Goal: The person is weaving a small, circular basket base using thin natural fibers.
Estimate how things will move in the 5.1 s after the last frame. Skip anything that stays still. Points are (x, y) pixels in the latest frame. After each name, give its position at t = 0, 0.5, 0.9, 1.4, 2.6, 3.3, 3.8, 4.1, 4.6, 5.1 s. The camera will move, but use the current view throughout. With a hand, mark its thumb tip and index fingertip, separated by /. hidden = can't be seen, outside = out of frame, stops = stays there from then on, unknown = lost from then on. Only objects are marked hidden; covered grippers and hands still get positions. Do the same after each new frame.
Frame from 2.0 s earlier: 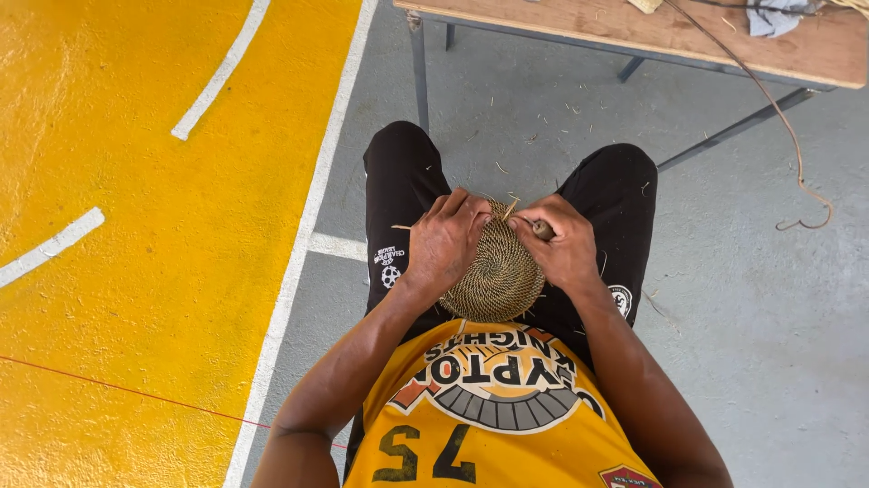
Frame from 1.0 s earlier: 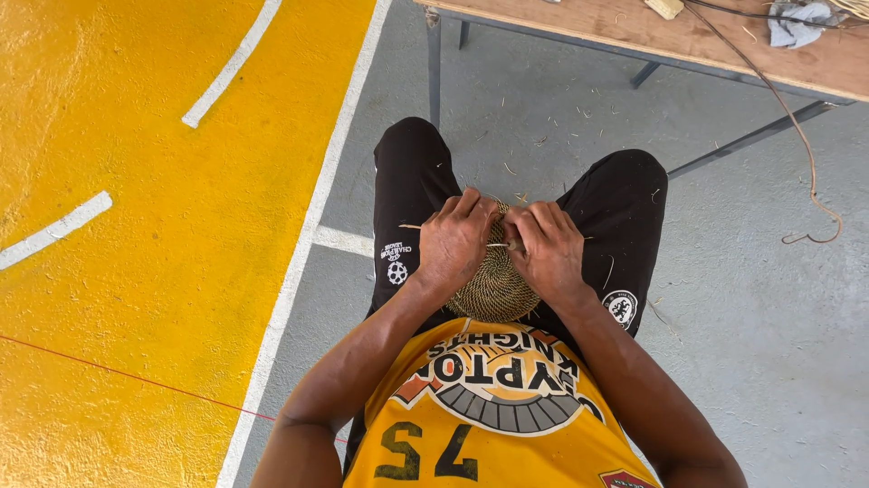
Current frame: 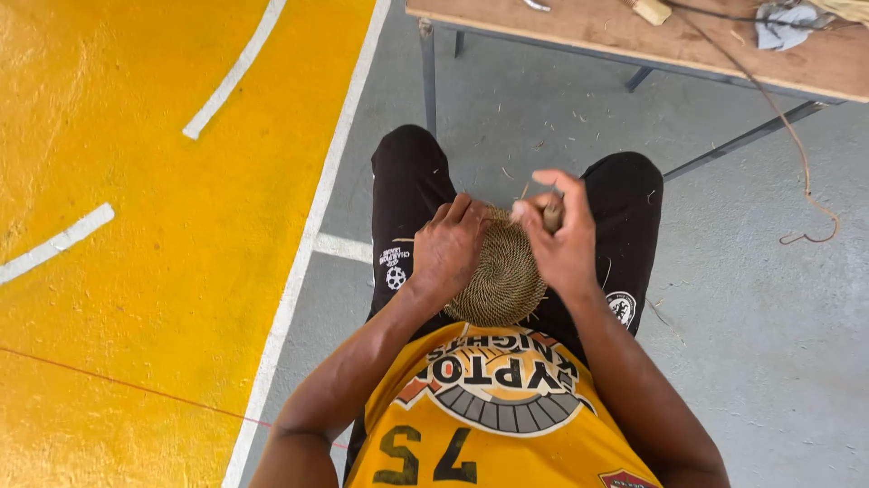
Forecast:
awl with blue and wood handle: (553, 216) (553, 213) (553, 214) (553, 214) (548, 236) (531, 272) (520, 242) (536, 207) (548, 215) (553, 218)
short weaving fiber strand: (524, 194) (519, 210) (520, 213) (519, 214) (511, 211) (511, 257) (500, 226) (508, 200) (514, 211) (517, 212)
right hand: (518, 212)/(533, 190) (525, 200)/(524, 188) (526, 206)/(525, 195) (519, 210)/(517, 201) (524, 219)/(526, 205) (503, 262)/(509, 259) (504, 231)/(508, 227) (509, 198)/(515, 175) (513, 208)/(516, 196) (521, 207)/(520, 198)

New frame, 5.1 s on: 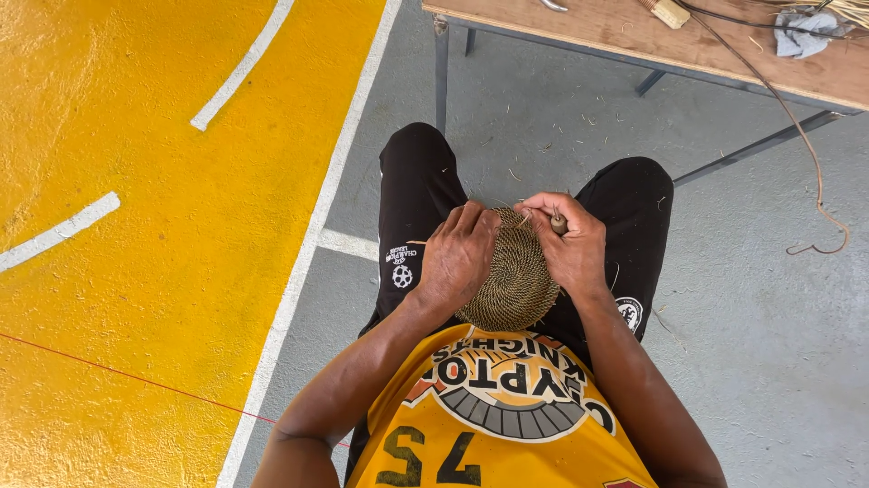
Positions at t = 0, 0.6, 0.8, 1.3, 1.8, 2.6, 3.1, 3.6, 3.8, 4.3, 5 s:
awl with blue and wood handle: (559, 222) (555, 223) (557, 225) (551, 221) (540, 224) (536, 255) (528, 247) (530, 243) (554, 218) (538, 229) (549, 221)
short weaving fiber strand: (524, 216) (524, 217) (522, 217) (515, 221) (512, 212) (517, 230) (511, 228) (506, 228) (520, 210) (505, 213) (514, 219)
right hand: (528, 211)/(528, 201) (527, 211)/(526, 200) (524, 215)/(522, 204) (518, 216)/(518, 207) (512, 224)/(513, 216) (511, 242)/(519, 235) (512, 230)/(511, 217) (509, 229)/(515, 224) (525, 211)/(526, 206) (514, 214)/(511, 206) (518, 219)/(515, 211)

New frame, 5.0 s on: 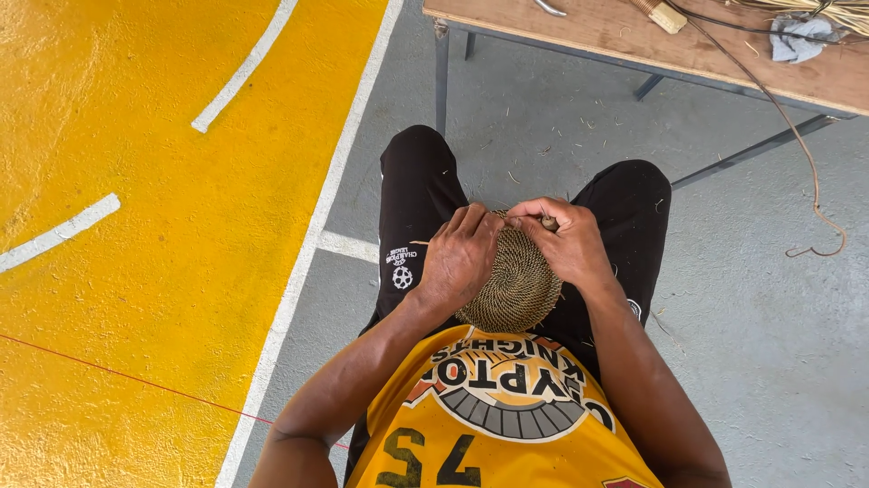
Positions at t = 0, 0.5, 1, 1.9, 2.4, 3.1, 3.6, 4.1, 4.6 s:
small round woven basket base: (509, 272) (504, 269) (495, 269) (504, 275) (504, 274) (505, 271) (504, 271) (494, 268) (490, 267)
awl with blue and wood handle: (549, 222) (549, 227) (507, 250) (534, 224) (537, 229) (540, 225) (534, 222) (533, 242) hidden
short weaving fiber strand: (513, 220) (519, 210) (499, 252) (505, 219) (500, 217) (498, 216) (495, 218) (504, 214) (492, 258)
left hand: (497, 231)/(494, 221) (489, 231)/(502, 208) (485, 232)/(498, 205) (493, 230)/(483, 227) (495, 229)/(483, 227) (486, 235)/(486, 220) (487, 234)/(484, 222) (479, 235)/(494, 209) (478, 219)/(474, 216)
right hand: (518, 220)/(514, 212) (523, 219)/(517, 200) (504, 241)/(503, 231) (508, 222)/(510, 217) (506, 228)/(502, 208) (506, 228)/(502, 213) (503, 224)/(495, 215) (517, 220)/(519, 208) (503, 253)/(496, 243)

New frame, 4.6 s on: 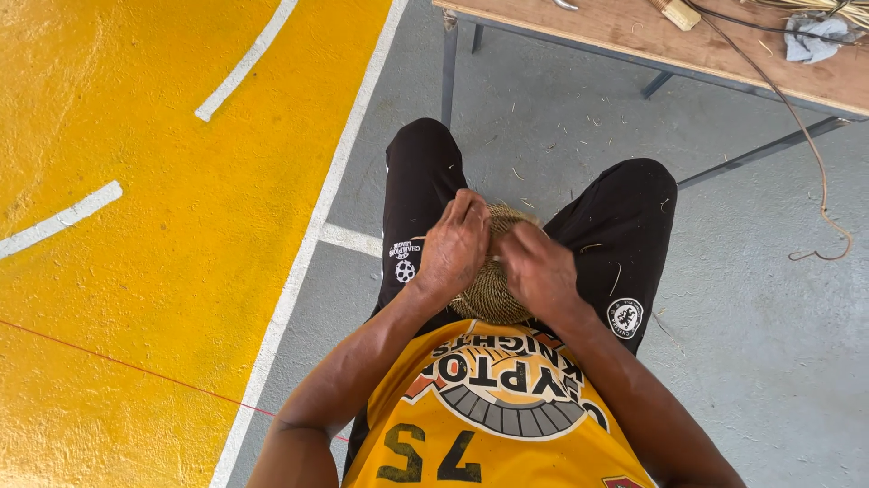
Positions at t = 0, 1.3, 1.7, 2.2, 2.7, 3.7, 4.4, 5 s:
small round woven basket base: (496, 266) (509, 273) (504, 273) (512, 273) (516, 275) (511, 269) (515, 271) (520, 270)
awl with blue and wood handle: hidden (553, 240) (544, 242) (556, 229) (557, 211) (534, 300) (508, 293) (507, 285)
left hand: (485, 217)/(480, 214) (512, 229)/(500, 226) (494, 235)/(488, 227) (505, 233)/(499, 227) (506, 230)/(507, 225) (508, 232)/(510, 218) (508, 236)/(515, 219) (510, 232)/(520, 218)
right hand: (509, 252)/(502, 242) (524, 235)/(526, 222) (519, 233)/(526, 228) (528, 224)/(529, 218) (524, 215)/(528, 213) (525, 258)/(525, 250) (517, 256)/(505, 255) (522, 248)/(511, 248)

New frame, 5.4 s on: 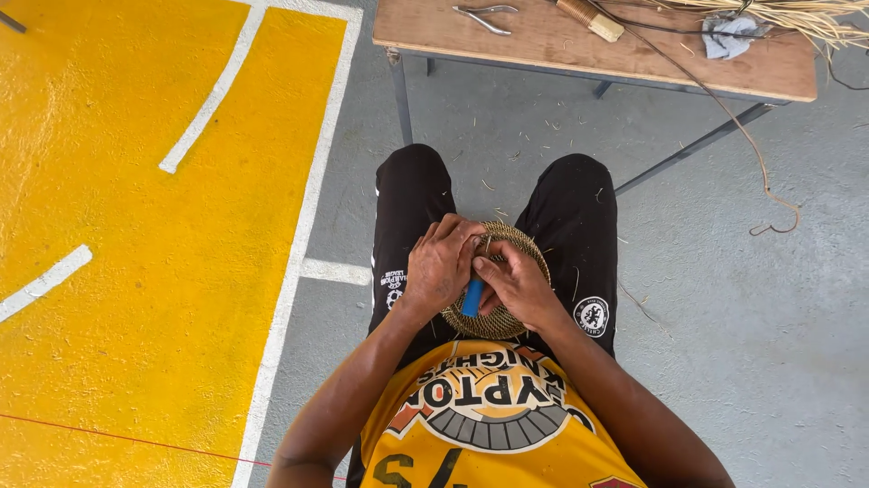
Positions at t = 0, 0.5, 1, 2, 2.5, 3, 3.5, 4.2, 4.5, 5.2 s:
awl with blue and wood handle: (472, 294) (475, 343) (523, 284) (626, 158) (635, 194) (662, 155) (538, 135) (606, 211) (590, 248) hidden
wooden-handled knife: (587, 15) (587, 15) (554, 3) (657, 67) (674, 98) (712, 52) (580, 60) (608, 194) (590, 247) (598, 246)
long pale fiber strand: hidden hidden hidden hidden hidden hidden (389, 93) (483, 176) (501, 235) (503, 228)
left hand: (471, 238)/(478, 229) (469, 235)/(474, 223) (475, 230)/(467, 210) outside unknown
right hand: (479, 261)/(476, 259) (473, 300)/(476, 298) (566, 27)/(564, 20) (638, 91)/(627, 84) (607, 181)/(601, 175) (619, 131)/(617, 128) (490, 126)/(492, 122) (559, 206)/(558, 206) (540, 250)/(536, 252) (564, 237)/(548, 244)

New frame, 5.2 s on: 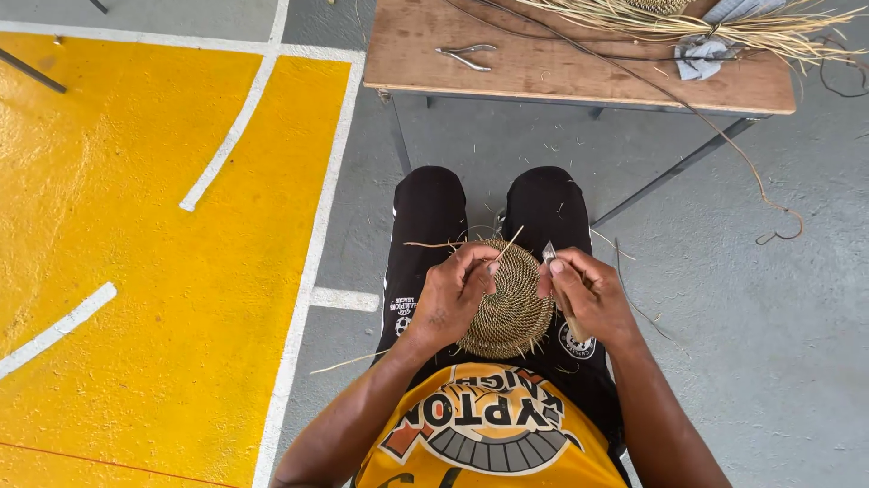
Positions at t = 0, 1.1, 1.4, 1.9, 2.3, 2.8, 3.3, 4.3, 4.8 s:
awl with blue and wood handle: hidden (574, 290) (579, 287) (568, 286) (564, 292) (578, 286) (615, 269) hidden hidden
wooden-handled knife: (562, 291) (542, 287) (543, 278) (533, 281) (531, 289) (540, 280) (586, 273) (563, 286) (538, 315)
long pale fiber strand: (494, 262) (512, 286) (513, 283) (508, 284) (509, 291) (509, 290) (494, 282) (497, 278) (505, 277)
left hand: (493, 265)/(499, 256) (501, 277)/(507, 298) (499, 278)/(503, 298) (497, 273)/(503, 293) (499, 284)/(506, 301) (496, 288)/(499, 307) (486, 284)/(491, 303) (487, 281)/(494, 295) (495, 296)/(495, 303)
right hand: (556, 266)/(541, 273) (533, 288)/(538, 268) (537, 284)/(541, 264) (530, 283)/(523, 264) (524, 292)/(522, 270) (537, 285)/(535, 266) (570, 260)/(565, 241) (545, 265)/(537, 244) (520, 275)/(512, 277)

